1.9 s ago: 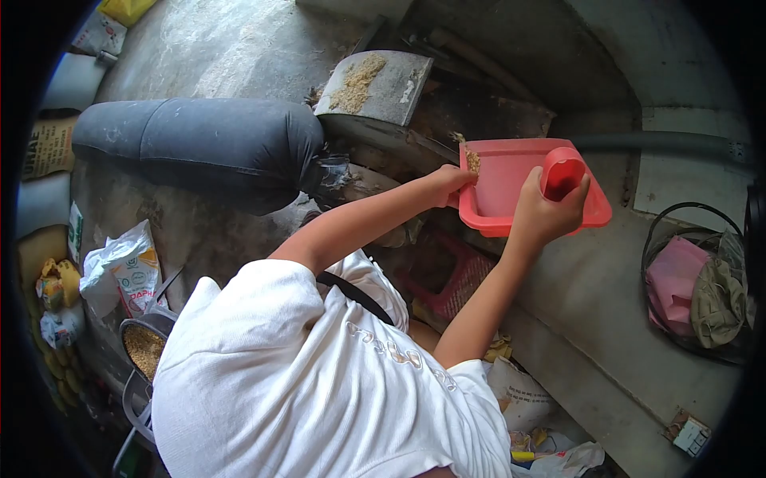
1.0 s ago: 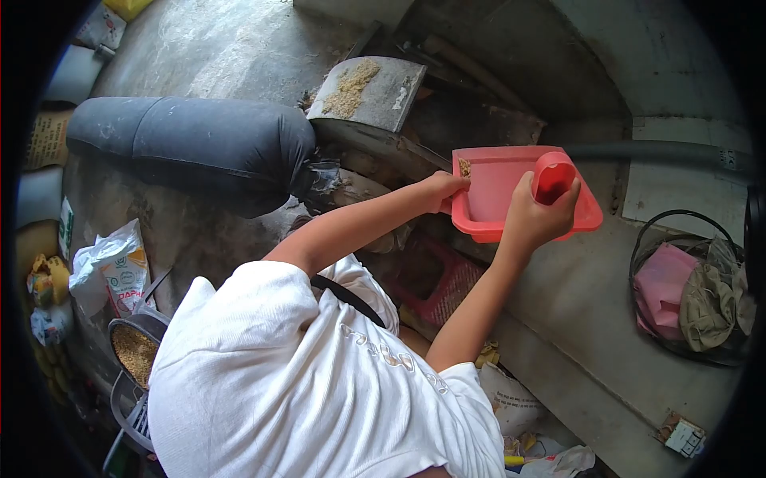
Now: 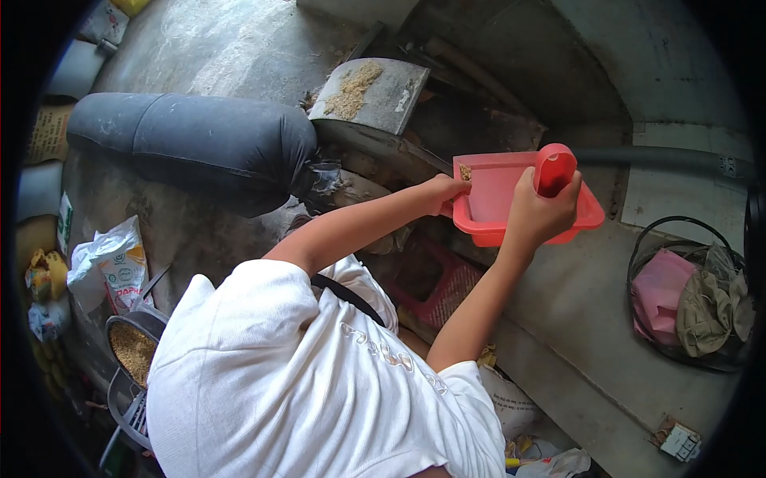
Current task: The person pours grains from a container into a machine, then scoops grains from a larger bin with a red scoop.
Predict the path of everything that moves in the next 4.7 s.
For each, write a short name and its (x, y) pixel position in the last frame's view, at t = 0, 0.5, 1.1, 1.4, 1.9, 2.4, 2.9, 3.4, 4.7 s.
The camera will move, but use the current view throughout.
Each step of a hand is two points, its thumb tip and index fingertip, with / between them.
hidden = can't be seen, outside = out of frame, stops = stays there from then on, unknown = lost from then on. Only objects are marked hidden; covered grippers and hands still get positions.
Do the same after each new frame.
red plastic scoop (dustpan): (519, 196) (518, 198) (514, 201) (511, 200) (511, 204) (512, 208) (514, 205) (513, 204) (407, 217)
left hand: (471, 185)/(470, 192) (470, 186)/(470, 193) (456, 153)/(445, 143) (462, 153)/(459, 153) (452, 118)/(447, 142) (463, 143)/(448, 159) (467, 141)/(451, 158) (468, 144)/(452, 152) (306, 243)/(287, 216)
right hand: (538, 170)/(553, 175) (543, 169)/(558, 175) (569, 194)/(578, 196) (569, 195)/(578, 197) (568, 199)/(576, 201) (567, 198)/(576, 201) (569, 194)/(578, 199) (568, 193)/(576, 199) (490, 255)/(492, 267)

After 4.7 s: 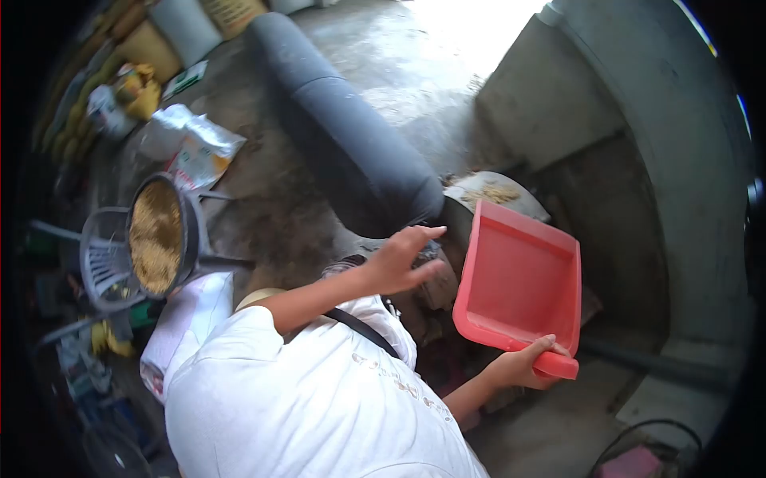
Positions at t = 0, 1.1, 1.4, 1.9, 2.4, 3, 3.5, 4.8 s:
red plastic scoop (dustpan): (521, 289) (135, 244) (103, 251) (96, 214) (96, 224) (105, 255) (104, 262) (113, 257)
left hand: (439, 266)/(442, 240) (183, 274)/(173, 260) (138, 265)/(127, 253) (122, 221)/(105, 227) (115, 217)/(102, 239) (115, 262)/(111, 274) (110, 265)/(99, 272) (109, 266)/(109, 266)
right hand: (555, 337)/(550, 346) (148, 260)/(151, 246) (112, 253)/(111, 236) (102, 218)/(102, 203) (92, 227)/(95, 215) (105, 256)/(101, 246) (140, 210)/(138, 201) unknown

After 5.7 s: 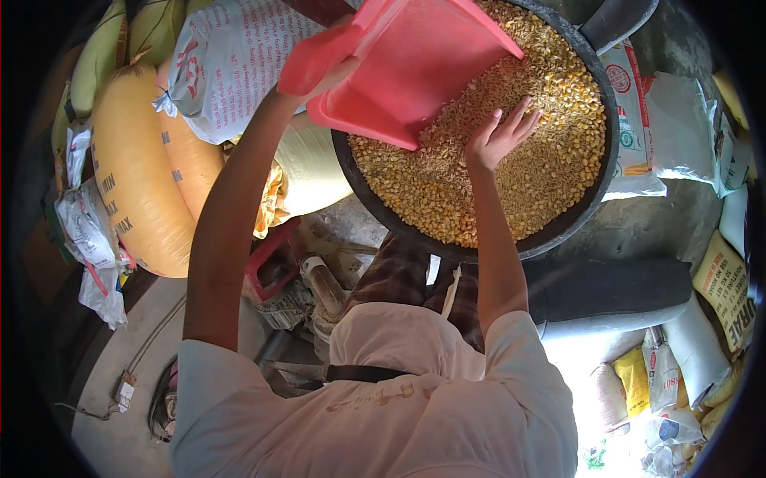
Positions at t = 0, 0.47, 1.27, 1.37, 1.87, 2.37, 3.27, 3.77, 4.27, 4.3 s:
red plastic scoop (dustpan): (401, 68) (399, 82) (398, 90) (398, 91) (376, 109) (393, 132) (455, 225) (532, 373) (465, 454) (463, 457)
left hand: (360, 60)/(366, 27) (358, 86)/(359, 62) (356, 93)/(356, 85) (355, 95)/(355, 88) (333, 126)/(332, 113) (339, 166)/(343, 144) (368, 280)/(365, 244) (454, 448)/(443, 446) outside outside
right hand: (496, 110)/(528, 98) (457, 95)/(491, 75) (506, 153)/(526, 142) (507, 154)/(527, 144) (519, 163)/(527, 148) (556, 206)/(529, 175) (532, 297)/(545, 263) (555, 370)/(563, 345) (449, 443)/(464, 424) (441, 445)/(457, 427)

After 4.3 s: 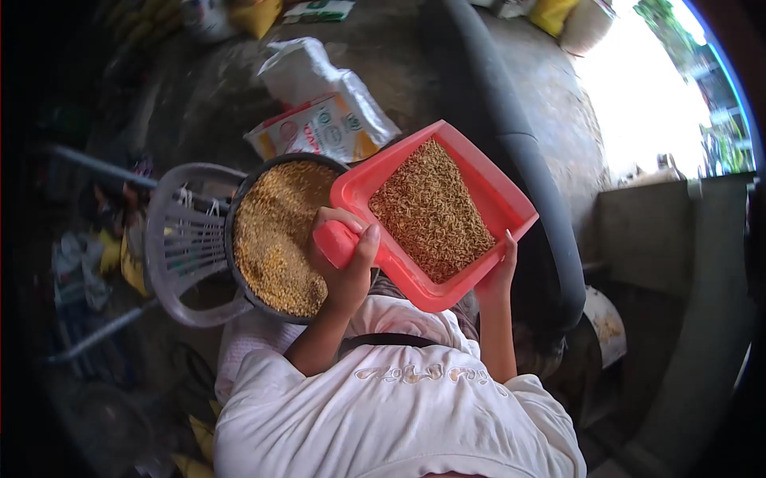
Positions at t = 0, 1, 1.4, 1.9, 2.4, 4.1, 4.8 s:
red plastic scoop (dustpan): (426, 219) (587, 393) (594, 415) (600, 425) (599, 430) (598, 422) (598, 421)
left hand: (376, 233)/(358, 236) (604, 408)/(608, 400) (605, 427)/(611, 419) (605, 439)/(612, 434) (600, 444)/(604, 438) (604, 434)/(606, 429) (604, 431)/(607, 427)
right hand: (512, 235)/(495, 220) (573, 421)/(574, 407) (563, 451)/(568, 436) (570, 452)/(568, 441) (581, 453)/(581, 443) (587, 445)/(583, 436) (588, 445)/(583, 436)

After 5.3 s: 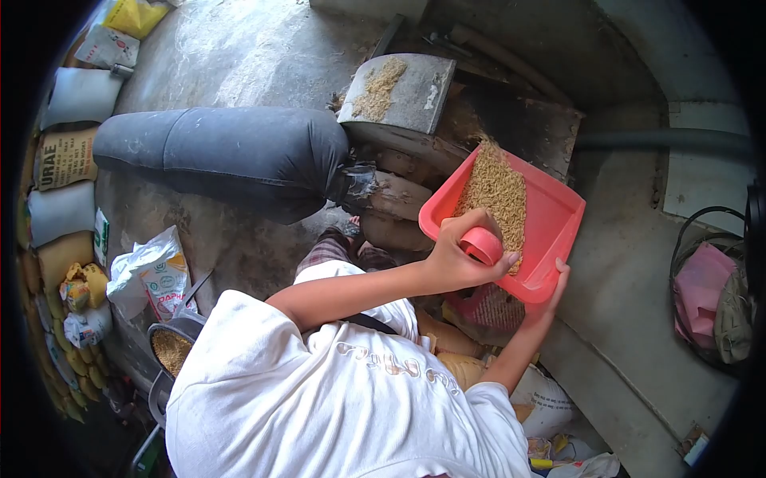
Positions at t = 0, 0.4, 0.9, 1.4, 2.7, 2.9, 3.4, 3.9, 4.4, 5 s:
red plastic scoop (dustpan): (502, 223) (503, 222) (503, 218) (511, 212) (514, 216) (514, 217) (517, 220) stops
left hand: (508, 255)/(493, 243) (509, 253)/(493, 242) (510, 246)/(493, 235) (521, 238)/(502, 223) (520, 237)/(499, 225) (517, 237)/(498, 224) (520, 237)/(499, 226) (525, 229)/(503, 218) (528, 230)/(504, 221) (520, 235)/(497, 226)
right hand: (562, 260)/(547, 241) (566, 258)/(550, 239) (566, 255)/(550, 237) (571, 250)/(553, 233) (579, 252)/(559, 233) stops

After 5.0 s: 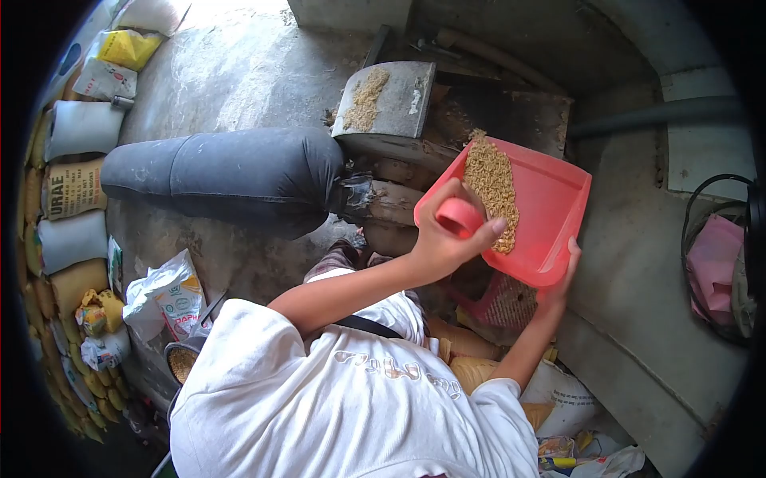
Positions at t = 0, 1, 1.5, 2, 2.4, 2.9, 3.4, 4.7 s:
red plastic scoop (dustpan): (503, 212) (502, 216) (497, 199) (528, 216) (546, 202) (542, 187) (542, 186) (547, 184)
left hand: (496, 221)/(471, 215) (515, 260)/(500, 244) (541, 291)/(537, 278) (577, 324)/(575, 305) (507, 204)/(490, 170) (494, 197)/(488, 183) (494, 197)/(490, 186) (496, 198)/(497, 186)
right hand: (576, 240)/(556, 223) (578, 243)/(555, 224) (556, 275)/(569, 262) (518, 263)/(541, 260) (564, 236)/(582, 240) (563, 223)/(574, 226) (560, 220)/(573, 223) (549, 208)/(569, 214)

